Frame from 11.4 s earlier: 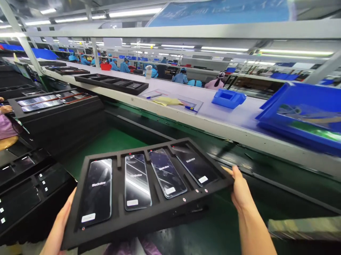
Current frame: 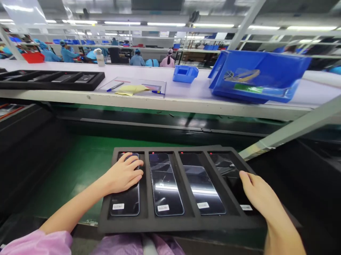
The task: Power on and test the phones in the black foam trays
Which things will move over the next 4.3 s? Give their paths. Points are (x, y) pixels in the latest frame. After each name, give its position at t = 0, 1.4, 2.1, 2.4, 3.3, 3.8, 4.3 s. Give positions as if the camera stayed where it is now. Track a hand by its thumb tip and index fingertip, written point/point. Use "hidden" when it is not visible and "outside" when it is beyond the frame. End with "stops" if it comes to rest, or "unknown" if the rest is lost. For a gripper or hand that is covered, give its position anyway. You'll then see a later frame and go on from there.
left hand: (140, 175)/(139, 177) (181, 178)/(171, 177) (167, 174)/(173, 176) (161, 182)/(161, 183) (112, 187)/(113, 165) (115, 196)/(112, 166) (118, 188)/(110, 166)
right hand: (240, 172)/(235, 180) (207, 170)/(205, 174) (241, 181)/(225, 183) (261, 189)/(243, 191) (169, 196)/(157, 191) (174, 196)/(162, 192) (173, 198)/(161, 202)

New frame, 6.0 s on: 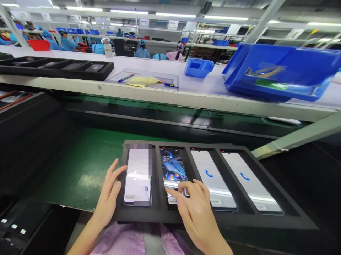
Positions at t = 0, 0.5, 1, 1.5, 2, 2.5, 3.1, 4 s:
left hand: (119, 180)/(126, 169) (121, 195)/(134, 185) (121, 182)/(128, 173) stops
right hand: (181, 197)/(166, 188) (165, 196)/(152, 188) (213, 203)/(196, 193) (239, 210)/(218, 194) (292, 213)/(269, 199) (248, 204)/(230, 188) (164, 200)/(151, 192) (148, 192)/(138, 183)

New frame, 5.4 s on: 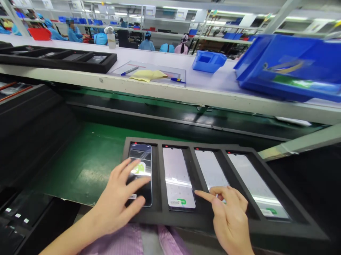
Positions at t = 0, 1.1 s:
left hand: (141, 195)/(148, 178) (172, 217)/(175, 194)

